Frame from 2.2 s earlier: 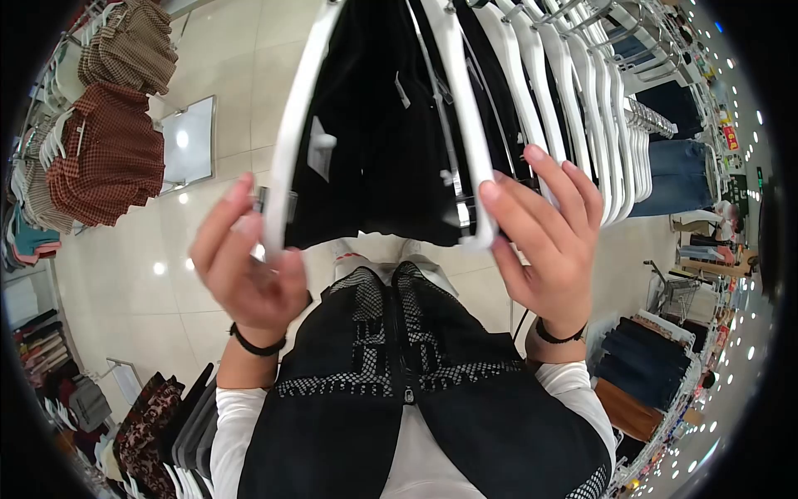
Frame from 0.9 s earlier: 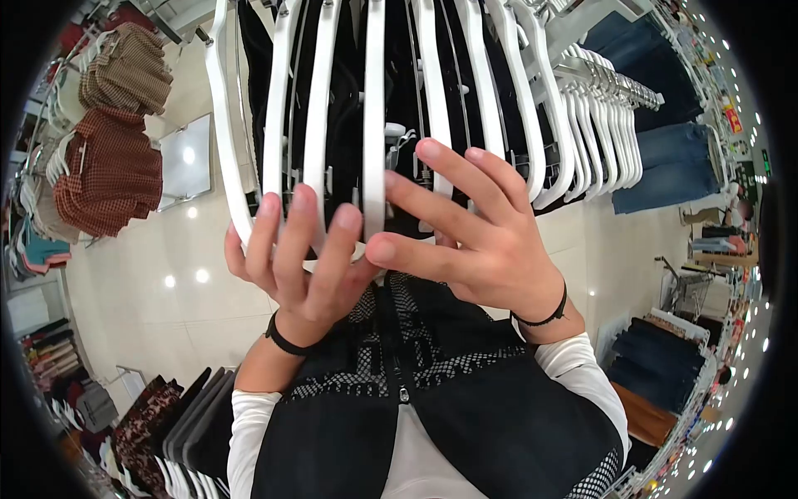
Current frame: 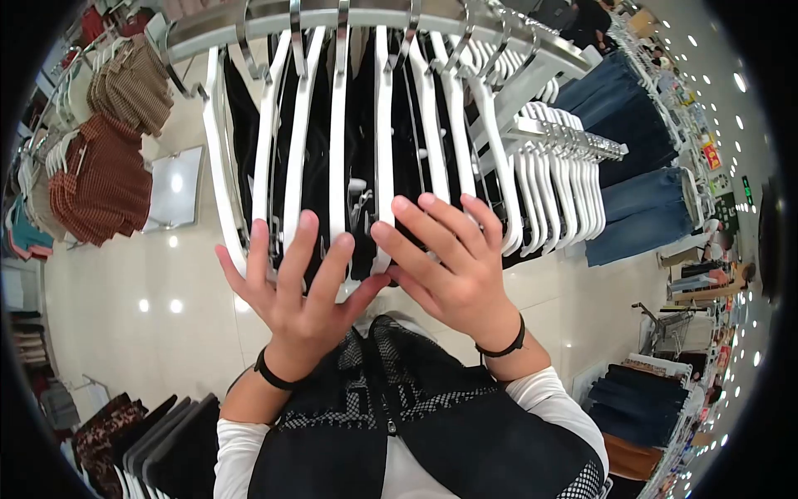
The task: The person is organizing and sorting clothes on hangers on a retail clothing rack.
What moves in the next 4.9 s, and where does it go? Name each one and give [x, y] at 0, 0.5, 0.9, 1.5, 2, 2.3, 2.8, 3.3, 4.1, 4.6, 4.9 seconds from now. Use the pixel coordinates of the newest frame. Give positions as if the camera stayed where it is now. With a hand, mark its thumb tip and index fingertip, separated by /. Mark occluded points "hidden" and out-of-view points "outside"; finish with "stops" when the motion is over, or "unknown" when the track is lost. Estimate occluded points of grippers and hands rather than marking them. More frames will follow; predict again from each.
white hanger with black trousers: [222, 156] [212, 143] [213, 135] [212, 139] [214, 139] [219, 149] [218, 167] [219, 161] [223, 156] [223, 156] hidden
white hanger with black trousers: [264, 143] [258, 138] [264, 133] [260, 139] [257, 135] [262, 143] [258, 161] [257, 159] [260, 157] [260, 157] hidden
white hanger with black trousers: [298, 137] [287, 132] [293, 132] [295, 135] [291, 131] [294, 141] [292, 149] [294, 154] [291, 156] [291, 156] hidden
white hanger with black trousers: [338, 137] [320, 126] [334, 139] [334, 139] [325, 131] [331, 141] [333, 147] [330, 146] [331, 155] [331, 155] hidden
white hanger with black trousers: [383, 137] [355, 128] [384, 143] [384, 143] [359, 136] [372, 149] [376, 144] [377, 146] [405, 136] [413, 162] hidden
white hanger with black trousers: [431, 131] [422, 122] [412, 132] [424, 132] [428, 148] [420, 154] [413, 154] [413, 150] [433, 144] [431, 157] hidden
white hanger with black trousers: [459, 131] [452, 129] [443, 137] [452, 134] [476, 134] [473, 143] [428, 156] [435, 150] [455, 147] [449, 152] hidden
white hanger with black trousers: [495, 143] [493, 144] [497, 154] [497, 154] [500, 141] [495, 138] [488, 141] [448, 147] [473, 157] [431, 125] [431, 125]
bunch of white hangers with dark trousers: [555, 187] [555, 187] [555, 187] [555, 187] [555, 187] [555, 187] [555, 187] [555, 187] [555, 187] [555, 187] [583, 204]
left hand: [378, 275]/[341, 235] [292, 261]/[291, 233] [276, 272]/[265, 235] [327, 308]/[281, 226] [351, 253]/[320, 206] [414, 256]/[339, 211] [409, 251]/[379, 212] [431, 270]/[376, 223] [466, 306]/[478, 272] [521, 297]/[541, 270] [545, 246]/[556, 216]
right hand: [398, 263]/[375, 231] [398, 252]/[384, 206] [393, 267]/[372, 206] [378, 275]/[378, 216] [467, 261]/[458, 228] [474, 265]/[472, 233] [492, 251]/[527, 202] [436, 278]/[460, 226] [484, 278]/[513, 245] [556, 305]/[575, 283] [584, 312]/[601, 291]

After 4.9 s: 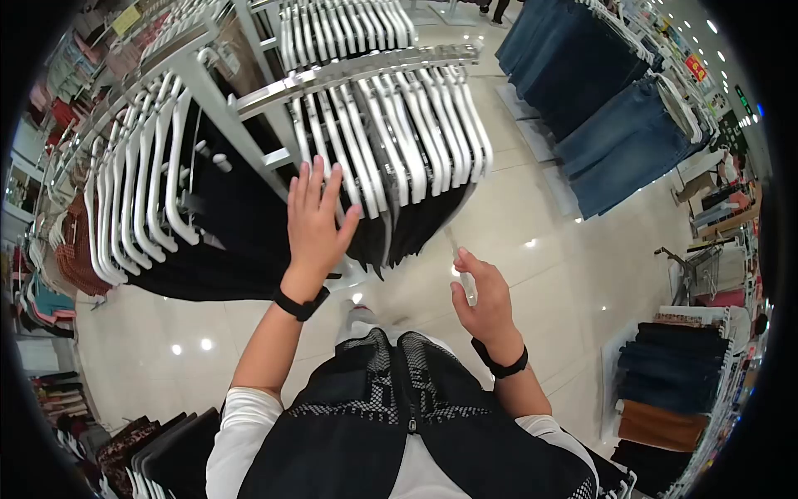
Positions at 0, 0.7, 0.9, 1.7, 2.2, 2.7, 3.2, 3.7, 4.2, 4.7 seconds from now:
white hanger with gray trousers: [474, 119] [466, 91] [462, 89] [475, 87] [481, 88] [464, 95] [459, 94] [471, 95] [469, 87] [481, 80]
bunch of white hangers with dark trousers: [372, 137] [385, 115] [380, 113] [419, 106] [413, 115] [377, 119] [366, 123] [374, 125] [383, 116] [400, 112]
left hand: [350, 207]/[339, 167] [375, 173]/[368, 132] [369, 169]/[365, 133] [466, 163]/[450, 150] [494, 170]/[482, 152] [477, 152]/[475, 126] [461, 154]/[460, 125] [462, 176]/[466, 127] [486, 169]/[484, 129] [476, 167]/[474, 129]
right hand: [455, 284]/[460, 248] [465, 163]/[464, 124] [458, 163]/[453, 128] [506, 162]/[490, 135] [514, 158]/[496, 137] [483, 140]/[470, 123] [467, 143]/[457, 123] [483, 132]/[474, 120] [492, 130]/[478, 125] [506, 120]/[502, 117]

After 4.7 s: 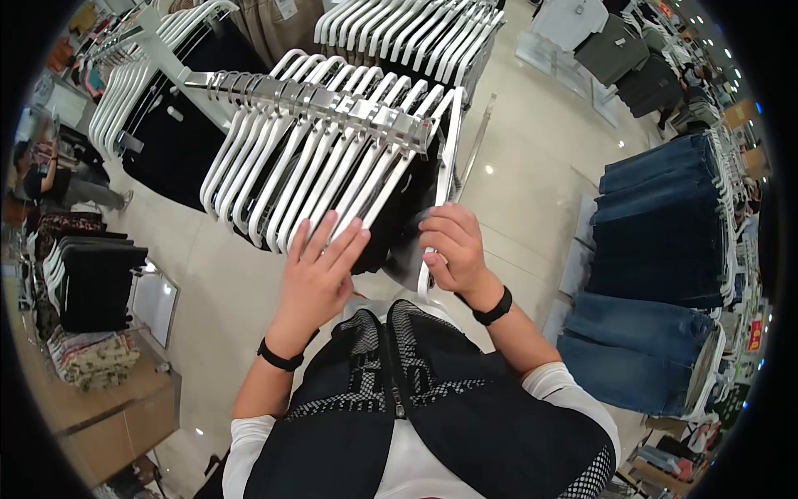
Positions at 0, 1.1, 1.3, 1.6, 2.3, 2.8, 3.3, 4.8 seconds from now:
white hanger with gray trousers: [444, 181] [430, 181] [431, 176] [432, 177] [426, 181] [424, 174] [415, 190] [415, 190]
white hanger with dark trousers: [389, 185] [414, 182] [413, 178] [415, 179] [410, 180] [406, 174] [405, 170] [401, 189]
white hanger with dark trousers: [374, 178] [374, 186] [375, 185] [373, 184] [393, 178] [386, 175] [385, 170] [366, 182]
bunch of white hangers with dark trousers: [289, 162] [285, 164] [284, 163] [281, 160] [283, 160] [273, 166] [282, 165] [280, 160]
left hand: [340, 270]/[365, 232] [337, 267]/[323, 245] [341, 269]/[327, 247] [330, 265]/[317, 242] [333, 266]/[313, 240] [340, 289]/[333, 260] [318, 276]/[306, 243] [254, 245]/[260, 227]
right hand: [418, 253]/[423, 244] [381, 267]/[393, 247] [381, 264]/[392, 247] [381, 264]/[393, 248] [367, 265]/[361, 222] [346, 275]/[341, 228] [340, 278]/[333, 231] [288, 267]/[293, 245]

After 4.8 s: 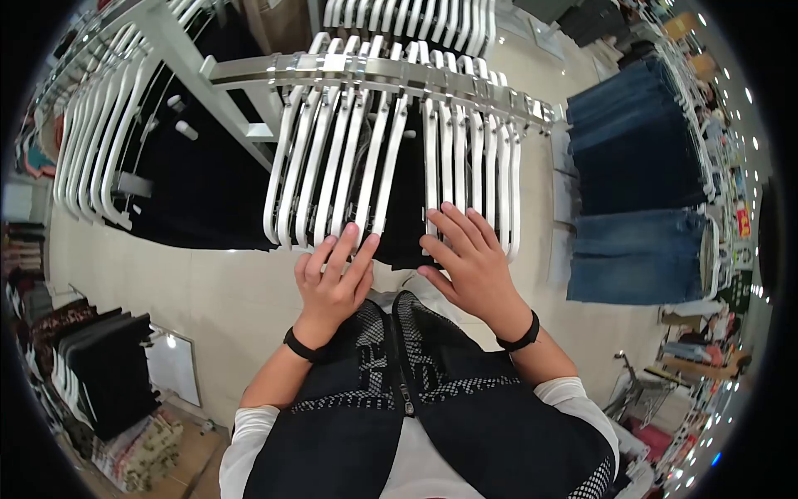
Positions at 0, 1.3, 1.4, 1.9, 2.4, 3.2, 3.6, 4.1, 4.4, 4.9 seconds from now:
bunch of white hangers with dark trousers: [374, 156] [403, 156] [401, 156] [406, 161] [398, 167] [373, 152] [354, 144] [358, 153] [365, 153] [396, 153]
left hand: [362, 260]/[373, 237] [369, 275]/[383, 253] [359, 270]/[357, 241] [381, 259]/[346, 232] [390, 266]/[362, 240] [343, 270]/[346, 237] [304, 262]/[308, 224] [297, 244]/[266, 194] [312, 253]/[266, 186] [333, 246]/[287, 190]
right hand: [424, 268]/[429, 243] [414, 291]/[411, 237] [423, 292]/[417, 242] [492, 312]/[486, 287] [525, 269]/[526, 241] [446, 236]/[447, 199] [388, 239]/[388, 202] [398, 238]/[401, 204] [465, 228]/[476, 200] [499, 238]/[517, 193]

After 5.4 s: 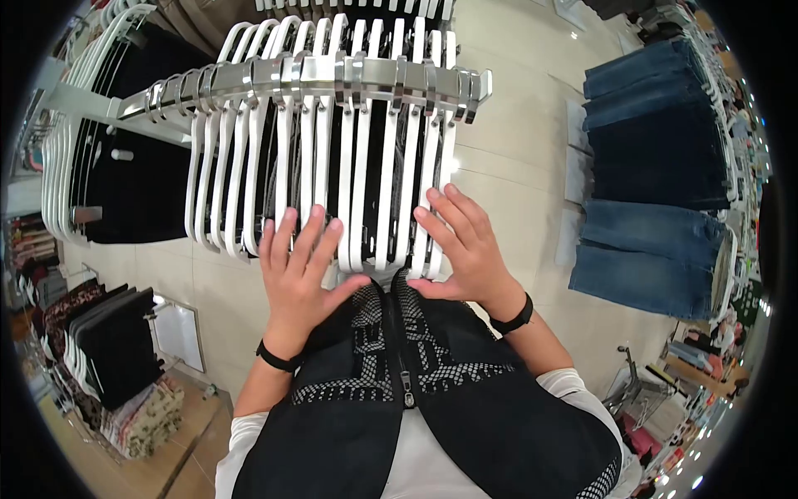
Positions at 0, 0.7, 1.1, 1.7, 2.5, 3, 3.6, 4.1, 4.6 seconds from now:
white hanger with gray trousers: [448, 150] [443, 156] [442, 152] [430, 163] [439, 157] [445, 147] [444, 151] [436, 141] [419, 133]
white hanger with dark trousers: [430, 147] [426, 154] [421, 152] [408, 160] [421, 154] [426, 148] [429, 148] [417, 144] [403, 136]
white hanger with dark trousers: [411, 147] [408, 152] [405, 153] [405, 153] [402, 149] [405, 148] [405, 148] [397, 143] [383, 135]
bunch of white hangers with dark trousers: [299, 156] [290, 159] [269, 155] [257, 158] [272, 165] [273, 167] [276, 160] stops
left hand: [366, 276]/[336, 222] [322, 264]/[306, 221] [292, 254]/[287, 219] [296, 256]/[293, 221] [328, 265]/[289, 202] [308, 255]/[291, 203] [369, 258]/[371, 210] [417, 247]/[414, 186] [402, 242]/[392, 176]
right hand: [413, 276]/[416, 213] [398, 274]/[408, 211] [382, 274]/[394, 212] [376, 269]/[389, 207] [386, 274]/[395, 223] [404, 272]/[400, 229] [437, 183]/[466, 135] [425, 157]/[436, 127] [400, 155]/[421, 120]

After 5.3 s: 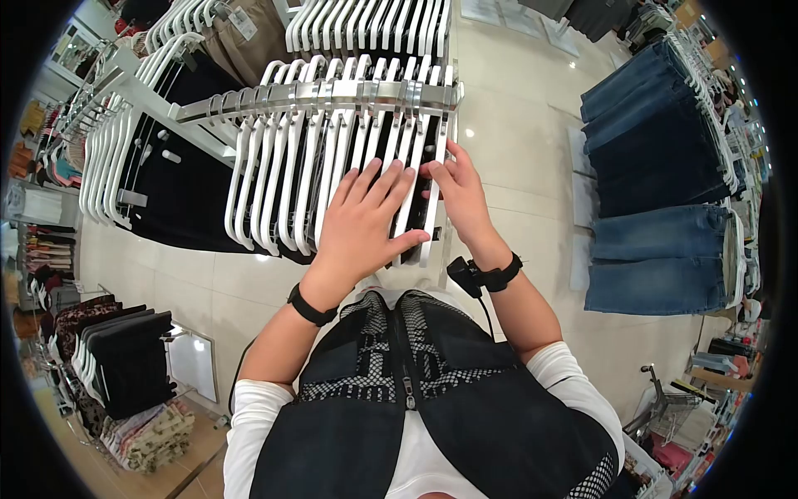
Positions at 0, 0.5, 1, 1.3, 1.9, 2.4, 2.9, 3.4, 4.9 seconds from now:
white hanger with dark trousers: [407, 146] [422, 144] [421, 139] [421, 138] [420, 142] [418, 156] [418, 156] [418, 156] [437, 157]
white hanger with dark trousers: [393, 143] [408, 142] [407, 138] [409, 137] [407, 139] [404, 155] [404, 155] [404, 155] [411, 164]
bunch of white hangers with dark trousers: [312, 156] [310, 159] [309, 158] [309, 156] [306, 158] [329, 182] [337, 178] [335, 179] [335, 172]
left hand: [426, 235]/[409, 169] [428, 230]/[417, 170] [432, 234]/[410, 166] [431, 233]/[411, 164] [426, 234]/[409, 173] [356, 120]/[353, 76] [375, 112]/[365, 79] [355, 147]/[339, 96] [408, 239]/[399, 227]
right hand: [429, 163]/[442, 142] [425, 163]/[422, 148] [418, 160]/[417, 148] [416, 161]/[412, 152] [427, 167]/[423, 155] [464, 193]/[459, 173] [474, 228]/[462, 211] [471, 229]/[460, 217] [433, 220]/[450, 167]

